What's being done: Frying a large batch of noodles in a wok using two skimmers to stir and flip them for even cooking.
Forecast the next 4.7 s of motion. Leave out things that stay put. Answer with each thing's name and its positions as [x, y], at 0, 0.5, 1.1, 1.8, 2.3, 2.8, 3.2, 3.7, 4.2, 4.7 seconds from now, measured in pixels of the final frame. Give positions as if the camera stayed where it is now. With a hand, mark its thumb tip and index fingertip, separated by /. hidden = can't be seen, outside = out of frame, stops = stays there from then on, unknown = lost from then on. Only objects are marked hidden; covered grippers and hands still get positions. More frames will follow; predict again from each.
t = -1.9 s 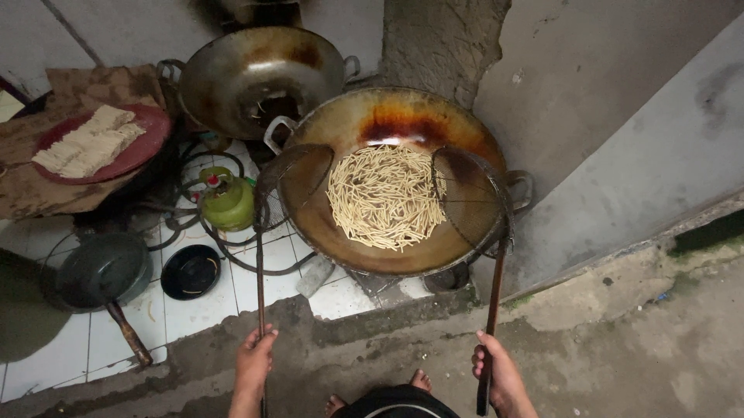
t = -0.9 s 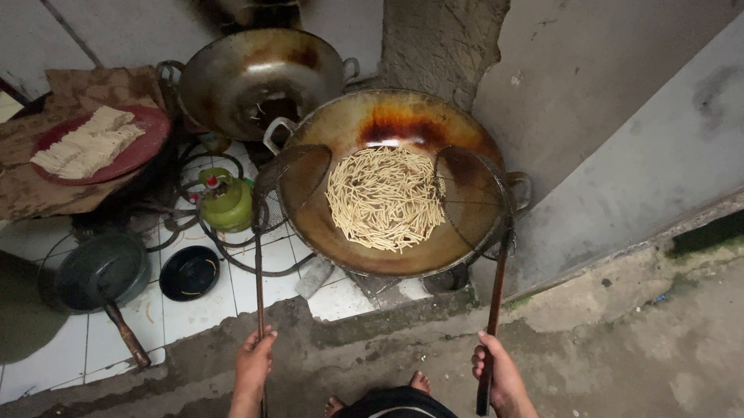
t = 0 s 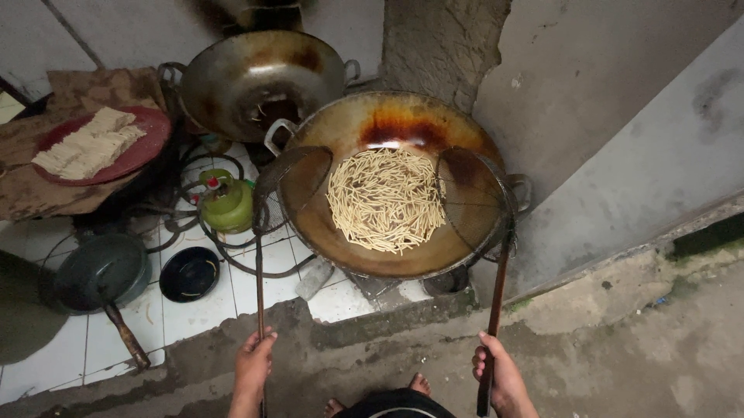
right hand: [481, 332]/[488, 346] [482, 332]/[488, 343] [481, 332]/[487, 342] [483, 331]/[487, 341] [482, 331]/[487, 341] [485, 329]/[479, 332] [485, 330]/[479, 333] [481, 330]/[485, 341] stops

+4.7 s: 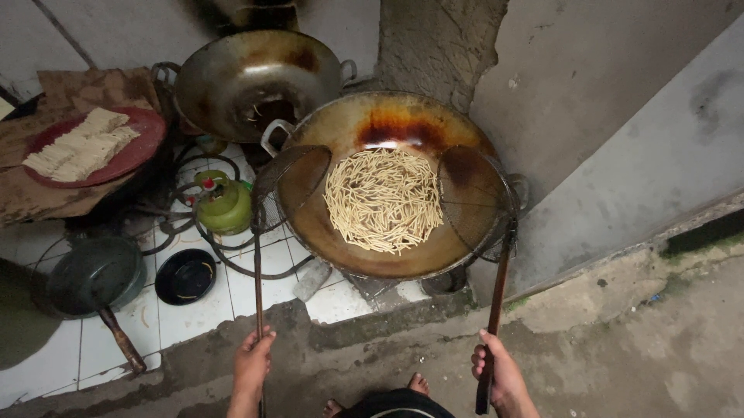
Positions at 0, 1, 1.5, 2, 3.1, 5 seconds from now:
mesh skimmer with thin handle: [257, 219] [256, 219] [252, 218] [257, 211] [270, 203] [245, 190]
wire skimmer with thick wooden handle: [509, 236] [507, 235] [416, 218] [397, 200] [441, 162] [375, 176]
batch of pale noodle sticks: [382, 200] [382, 200] [382, 200] [386, 195] [378, 201] [341, 177]
left hand: [272, 333]/[271, 328] [270, 333]/[270, 329] [265, 335]/[265, 333] [279, 331]/[277, 328] [300, 323]/[292, 313] [281, 307]/[273, 301]
right hand: [482, 331]/[487, 342] [485, 331]/[492, 346] [429, 311]/[440, 323] [390, 251]/[396, 261] [429, 204]/[430, 211] [361, 241]/[365, 238]

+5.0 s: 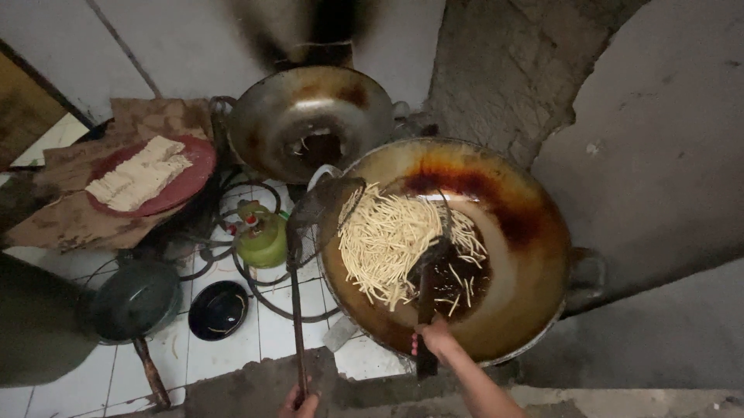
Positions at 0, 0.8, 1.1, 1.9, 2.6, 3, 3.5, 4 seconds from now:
mesh skimmer with thin handle: [293, 253] [246, 261] [246, 262] [262, 261] [289, 255] [317, 259] [321, 260] [313, 264]
wire skimmer with thick wooden handle: [435, 253] [425, 257] [426, 258] [442, 283] [457, 254] [538, 225] [499, 240] [543, 235]
batch of pale noodle sticks: [393, 242] [396, 263] [402, 261] [438, 255] [434, 250] [438, 251] [435, 255] [427, 252]
left hand: [319, 393]/[311, 382] [287, 406]/[280, 391] [287, 404]/[283, 388] [311, 400]/[303, 385] [335, 396]/[326, 381] [354, 397]/[341, 385] [351, 403]/[337, 395] [337, 412]/[328, 398]
right hand: [415, 328]/[419, 324] [434, 366]/[437, 350] [435, 367]/[438, 350] [476, 388]/[470, 349] [484, 347]/[476, 322] [527, 288]/[533, 273] [517, 317]/[510, 294] [534, 299]/[540, 292]

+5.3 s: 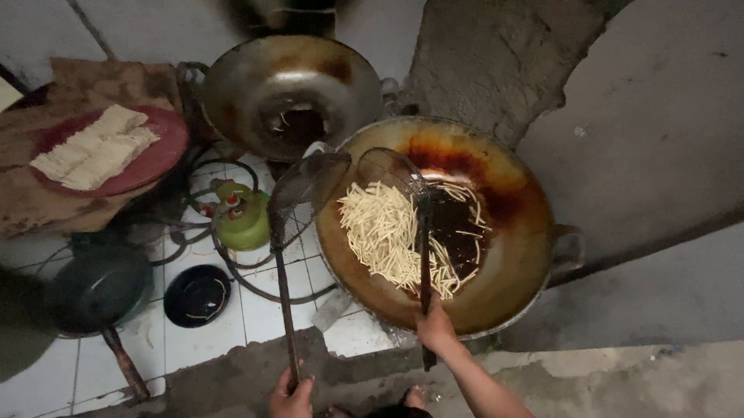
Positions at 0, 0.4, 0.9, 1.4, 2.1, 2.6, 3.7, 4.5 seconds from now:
mesh skimmer with thin handle: [277, 238] [265, 237] [262, 237] [273, 239] [282, 244] [304, 238] [324, 236] [344, 150]
wire skimmer with thick wooden handle: [423, 209] [423, 228] [431, 244] [427, 245] [453, 247] [459, 241] [472, 230] [577, 192]
batch of pale noodle sticks: [393, 237] [402, 248] [400, 237] [414, 245] [429, 233] stops
left hand: [310, 376]/[302, 362] [303, 375]/[296, 360] [298, 376]/[291, 362] [304, 375]/[298, 360] [337, 381]/[329, 366] [356, 375]/[346, 359] [358, 377]/[347, 362] [365, 330]/[360, 316]
right hand: [419, 315]/[427, 297] [429, 342]/[434, 316] [447, 361]/[449, 325] [437, 339]/[435, 311] [473, 339]/[464, 308] [492, 334]/[475, 301] [480, 316]/[484, 290] [584, 349]/[597, 328]

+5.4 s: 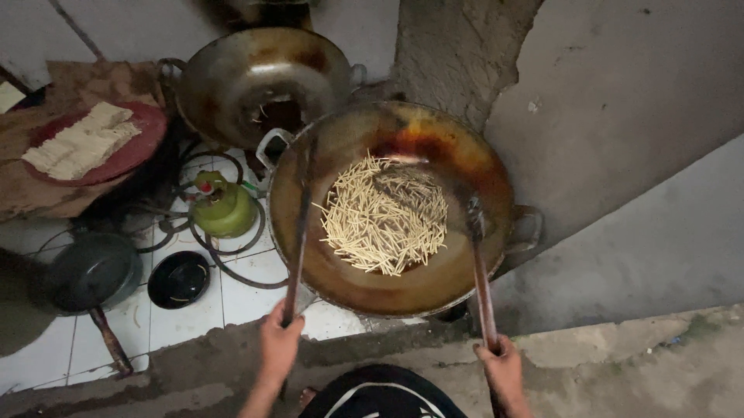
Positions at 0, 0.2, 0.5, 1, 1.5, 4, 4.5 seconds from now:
mesh skimmer with thin handle: [305, 204] [311, 216] [287, 234] [262, 238] [257, 247] [260, 244] [252, 242]
wire skimmer with thick wooden handle: [474, 223] [474, 240] [502, 255] [517, 276] [504, 276] hidden hidden
left hand: [299, 319]/[292, 298] [307, 341]/[301, 331] [293, 361]/[282, 352] [268, 381]/[262, 366] [254, 376]/[255, 361] [262, 363]/[260, 366] [264, 362]/[259, 372]
right hand: [477, 347]/[480, 345] [480, 363]/[484, 360] [503, 381]/[502, 377] outside/[507, 416] [488, 416]/outside unknown

